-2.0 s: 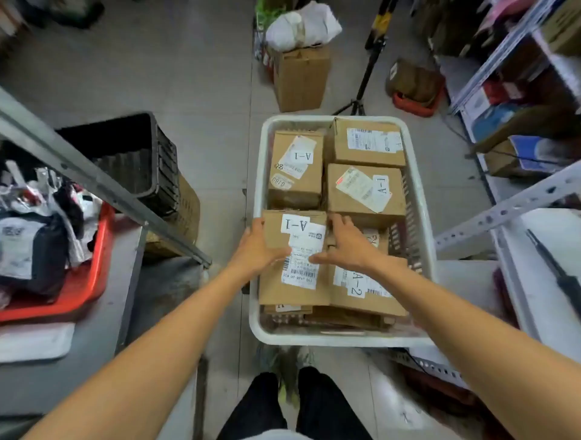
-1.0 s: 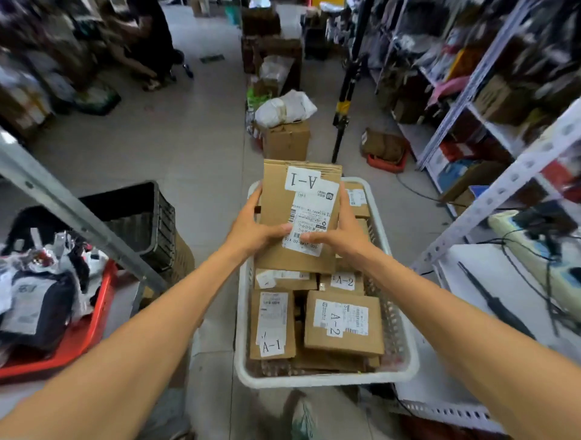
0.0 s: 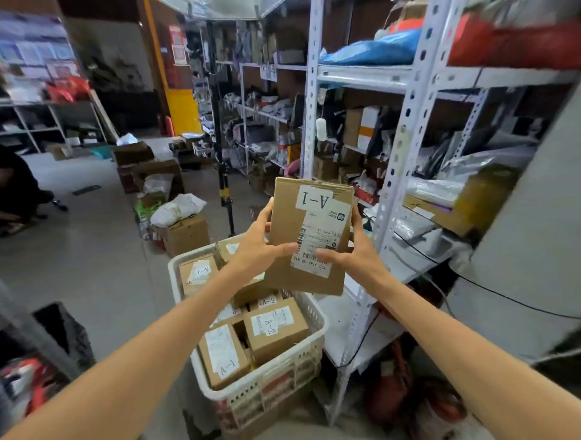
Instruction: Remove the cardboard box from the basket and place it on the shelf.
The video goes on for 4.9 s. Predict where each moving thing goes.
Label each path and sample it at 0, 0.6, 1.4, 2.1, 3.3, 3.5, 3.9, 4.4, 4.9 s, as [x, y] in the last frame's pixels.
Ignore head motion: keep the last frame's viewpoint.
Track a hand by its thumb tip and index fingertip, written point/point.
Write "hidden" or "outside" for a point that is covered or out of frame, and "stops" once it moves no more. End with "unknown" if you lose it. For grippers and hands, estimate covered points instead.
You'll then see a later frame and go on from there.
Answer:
large cardboard box labeled A-1: [309, 236] outside hidden hidden hidden hidden hidden hidden hidden
left hand: [302, 243]/[276, 197] outside/[565, 254] unknown
right hand: [311, 252]/[349, 200] outside unknown

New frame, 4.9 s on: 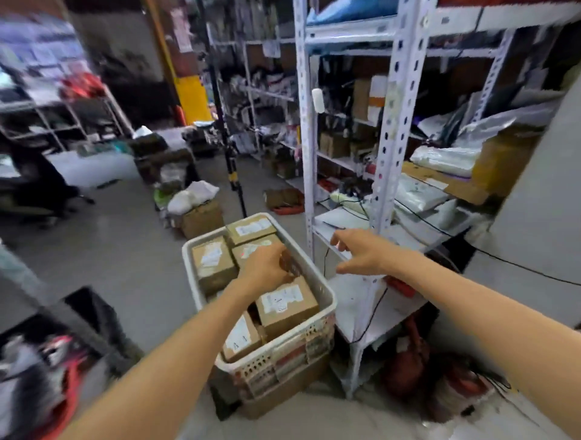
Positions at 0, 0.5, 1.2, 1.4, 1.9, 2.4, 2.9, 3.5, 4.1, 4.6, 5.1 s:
cardboard box labeled A-2: [286, 306] [286, 306] [286, 306] [286, 306] [286, 308] [277, 303] [281, 294] [284, 289] [267, 241] [247, 233] [341, 289]
left hand: [294, 276]/[289, 259] [250, 250]/[245, 236] [262, 276]/[260, 267] [269, 287]/[262, 276] [274, 306]/[265, 290] [268, 301]/[258, 292] [272, 295]/[262, 288] [277, 290]/[264, 260] [261, 250]/[241, 214] [238, 245]/[208, 201] [330, 306]/[296, 244]
right hand: [335, 266]/[334, 244] [281, 242]/[279, 226] [286, 269]/[285, 255] [294, 284]/[291, 270] [296, 308]/[305, 292] [296, 289]/[292, 279] [292, 288]/[298, 263] [282, 294]/[296, 281] [267, 251]/[284, 223] [249, 250]/[269, 208] [349, 308]/[371, 245]

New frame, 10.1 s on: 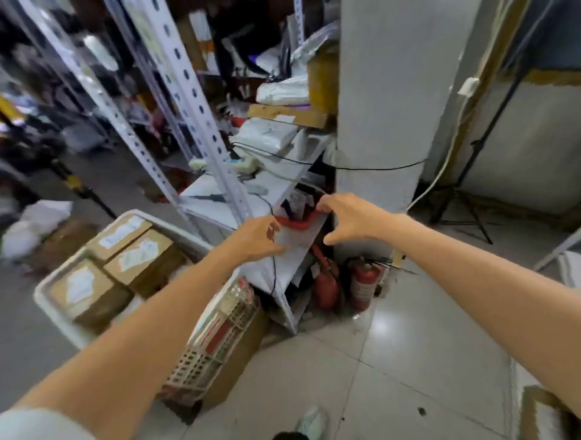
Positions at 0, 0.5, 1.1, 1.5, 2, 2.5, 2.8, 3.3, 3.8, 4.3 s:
small narrow cardboard box labeled A-1: hidden [160, 352] [160, 352] [158, 349] [155, 327] [155, 245] [168, 257] [261, 256] outside hidden
left hand: [286, 250]/[279, 232] [144, 326]/[129, 316] [111, 334]/[101, 329] [138, 340]/[119, 343] [112, 330]/[103, 323] [107, 271]/[100, 259] [127, 276]/[117, 263] [220, 276]/[214, 254] [500, 231]/[499, 204] outside
right hand: [324, 241]/[321, 209] [165, 299]/[149, 274] [128, 308]/[121, 295] [132, 356]/[151, 331] [148, 328]/[145, 317] [143, 253]/[147, 228] [159, 270]/[157, 234] [255, 275]/[271, 231] [572, 262]/outside unknown

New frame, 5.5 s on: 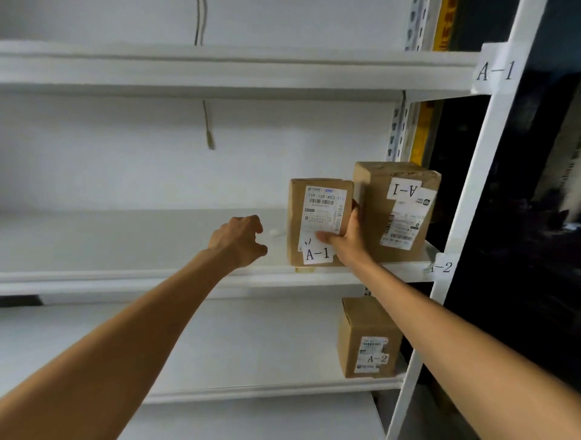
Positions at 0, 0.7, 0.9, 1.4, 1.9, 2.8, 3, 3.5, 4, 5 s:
left hand: [263, 245]/[260, 226] [259, 275]/[259, 251] [202, 313]/[202, 286] outside unknown
right hand: [318, 237]/[346, 204] [315, 248]/[330, 229] [231, 310]/[250, 280] outside unknown

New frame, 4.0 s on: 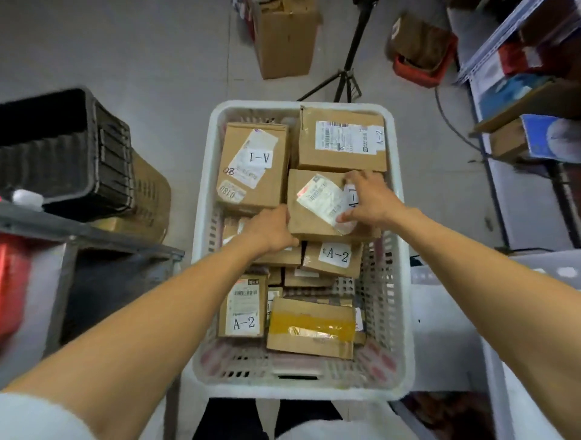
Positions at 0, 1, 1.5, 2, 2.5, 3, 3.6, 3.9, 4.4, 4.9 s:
A-1 cardboard box with slanted red-marked label: [332, 205] [331, 242] [329, 264] [346, 387] outside outside hidden hidden hidden hidden
left hand: [299, 242]/[290, 220] [320, 257]/[297, 208] [308, 291]/[295, 213] outside/[307, 305] outside outside unknown
right hand: [336, 222]/[346, 176] [330, 257]/[356, 223] [322, 291]/[366, 248] outside/[419, 393] outside outside unknown

